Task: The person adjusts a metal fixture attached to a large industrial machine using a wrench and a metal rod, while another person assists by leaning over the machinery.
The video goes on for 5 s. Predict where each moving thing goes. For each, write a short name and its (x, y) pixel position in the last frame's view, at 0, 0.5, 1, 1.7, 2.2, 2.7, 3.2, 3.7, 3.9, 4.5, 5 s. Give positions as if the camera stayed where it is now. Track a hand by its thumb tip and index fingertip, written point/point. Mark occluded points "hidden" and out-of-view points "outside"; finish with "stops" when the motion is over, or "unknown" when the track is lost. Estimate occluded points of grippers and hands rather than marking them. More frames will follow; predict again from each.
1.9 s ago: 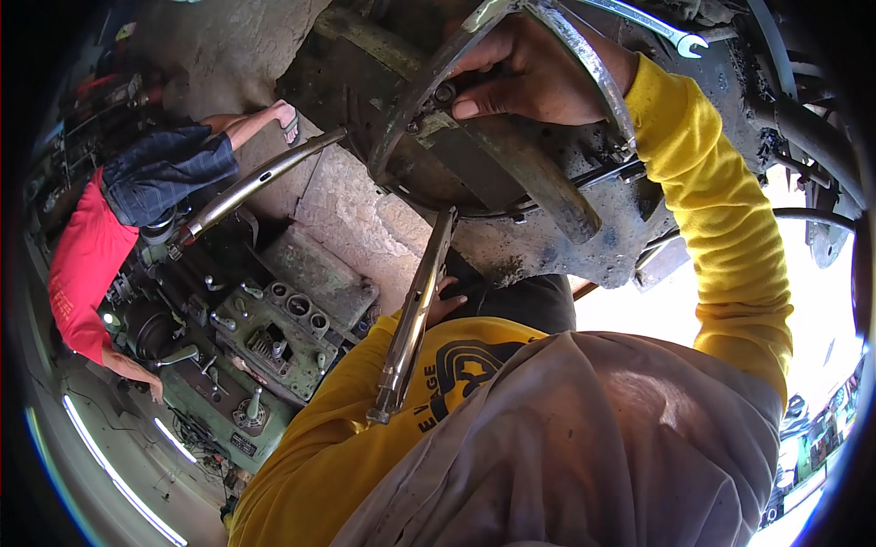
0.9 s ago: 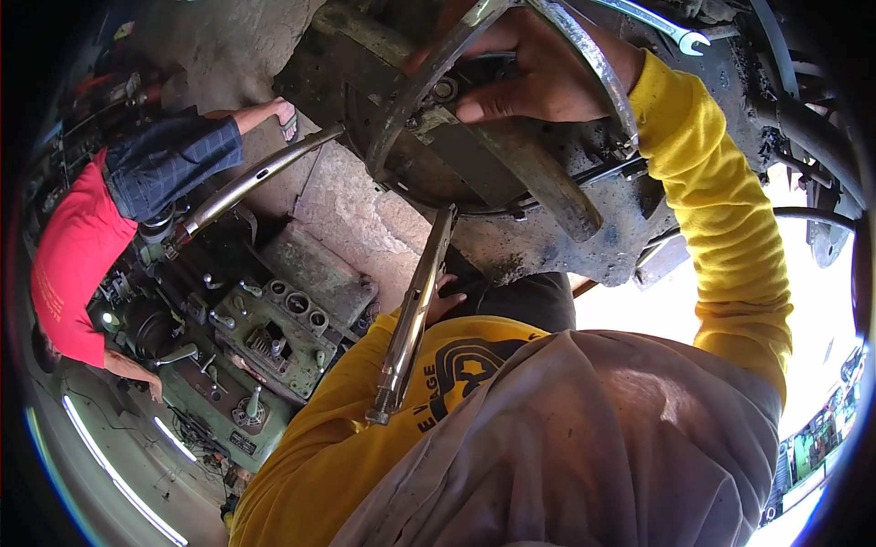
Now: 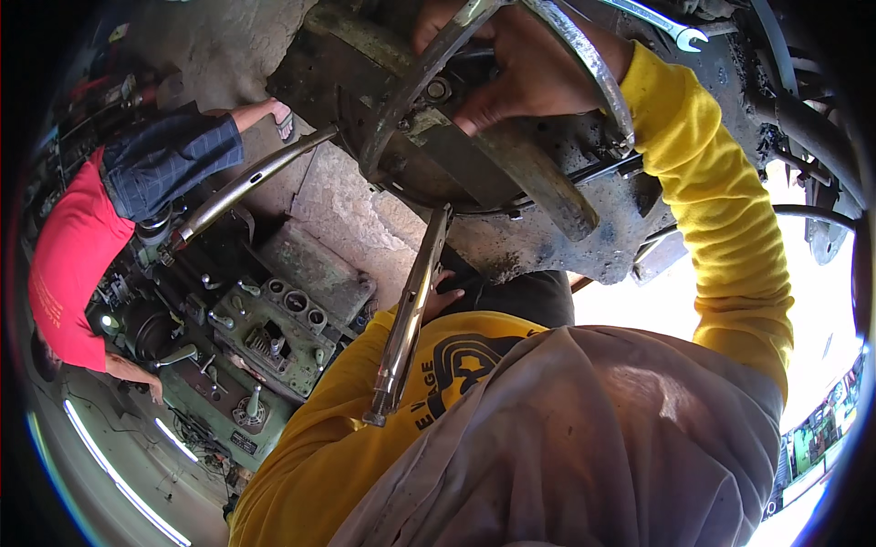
silver open-end wrench: (639, 11) (639, 11) (639, 11) (639, 11) (639, 11) (639, 11) (608, 24) (580, 38) (570, 44) (489, 25) (599, 54)

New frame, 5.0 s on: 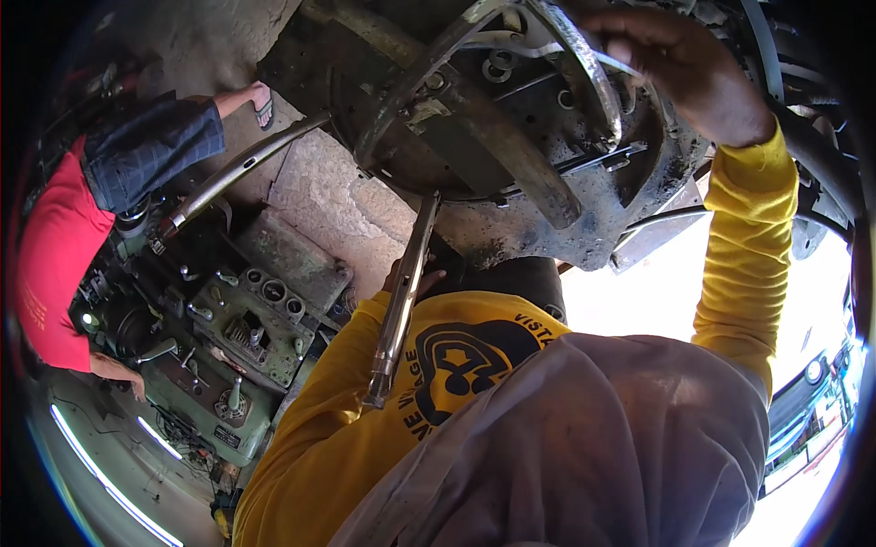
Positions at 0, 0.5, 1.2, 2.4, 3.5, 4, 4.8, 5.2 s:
silver open-end wrench: (582, 51) (487, 22) (559, 67) (631, 24) (504, 10) (484, 15) (547, 21) (494, 17)
right hand: (593, 53)/(571, 36) outside (555, 56)/(542, 54) (440, 104)/(399, 63) (536, 4)/(529, 5) outside (567, 16)/(558, 22) outside

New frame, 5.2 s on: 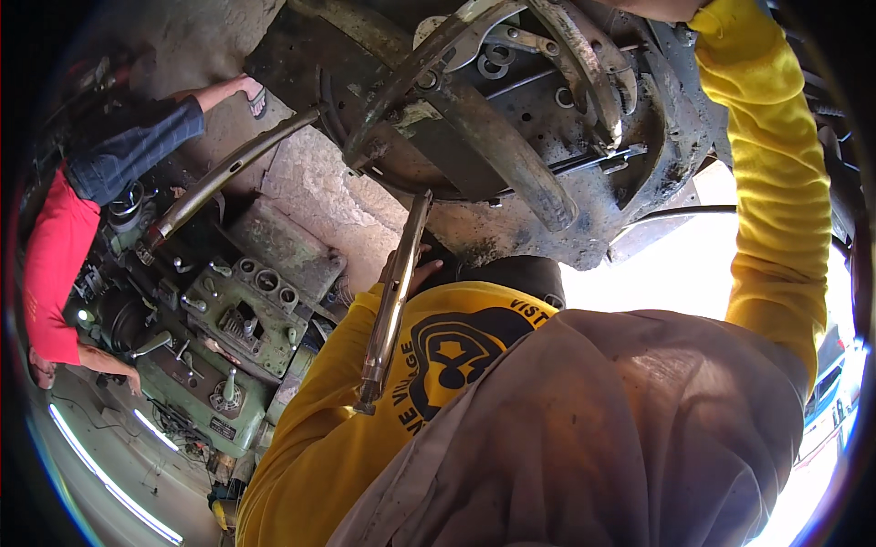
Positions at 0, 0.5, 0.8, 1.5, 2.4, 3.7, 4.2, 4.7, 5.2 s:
silver open-end wrench: (498, 11) (476, 13) (440, 6) (560, 17) (466, 7) (493, 12) (504, 20) (591, 4) outside
right hand: outside outside outside (568, 9)/(561, 10) outside outside outside (614, 15)/(602, 1) (457, 66)/(434, 40)

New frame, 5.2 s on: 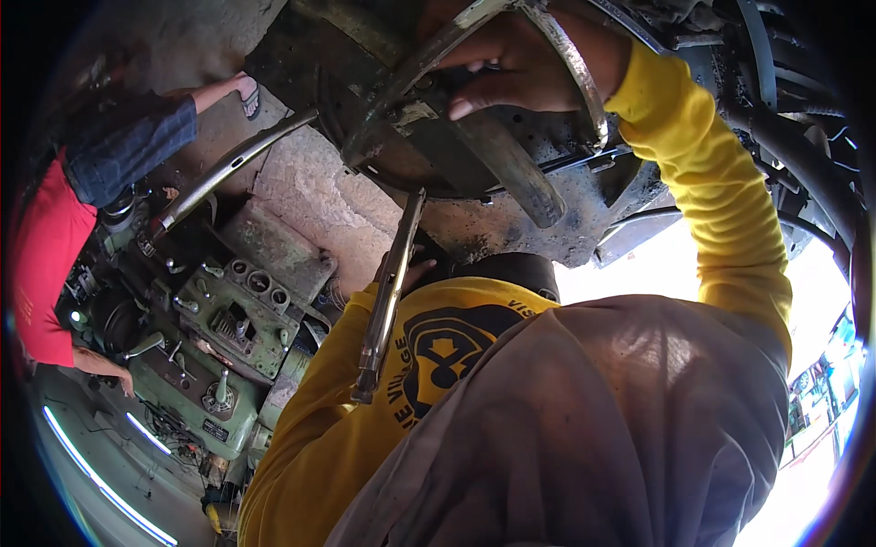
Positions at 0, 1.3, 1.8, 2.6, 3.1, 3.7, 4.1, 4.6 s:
silver open-end wrench: (613, 14) (613, 14) (613, 14) (513, 21) (464, 16) (530, 93) (515, 10) (479, 16)
right hand: (453, 68)/(432, 43) (428, 115)/(397, 81) outside (545, 12)/(562, 17) outside (563, 107)/(547, 83) outside outside

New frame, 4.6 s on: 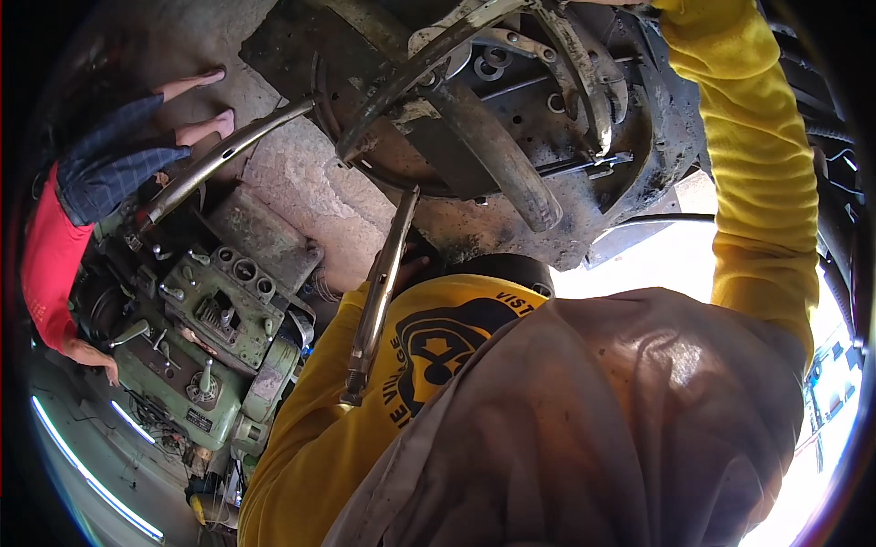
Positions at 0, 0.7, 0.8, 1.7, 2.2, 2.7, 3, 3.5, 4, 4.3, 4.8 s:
silver open-end wrench: (490, 14) (522, 67) (524, 70) (522, 16) (484, 22) (521, 65) (524, 82) (578, 12) (560, 14) (545, 49) (530, 90)
right hand: outside (547, 78)/(553, 80) (550, 80)/(551, 81) (545, 1)/(584, 10) outside (544, 70)/(550, 64) (540, 99)/(531, 75) (600, 17)/outside (585, 28)/outside (561, 56)/(551, 42) (549, 104)/(565, 96)

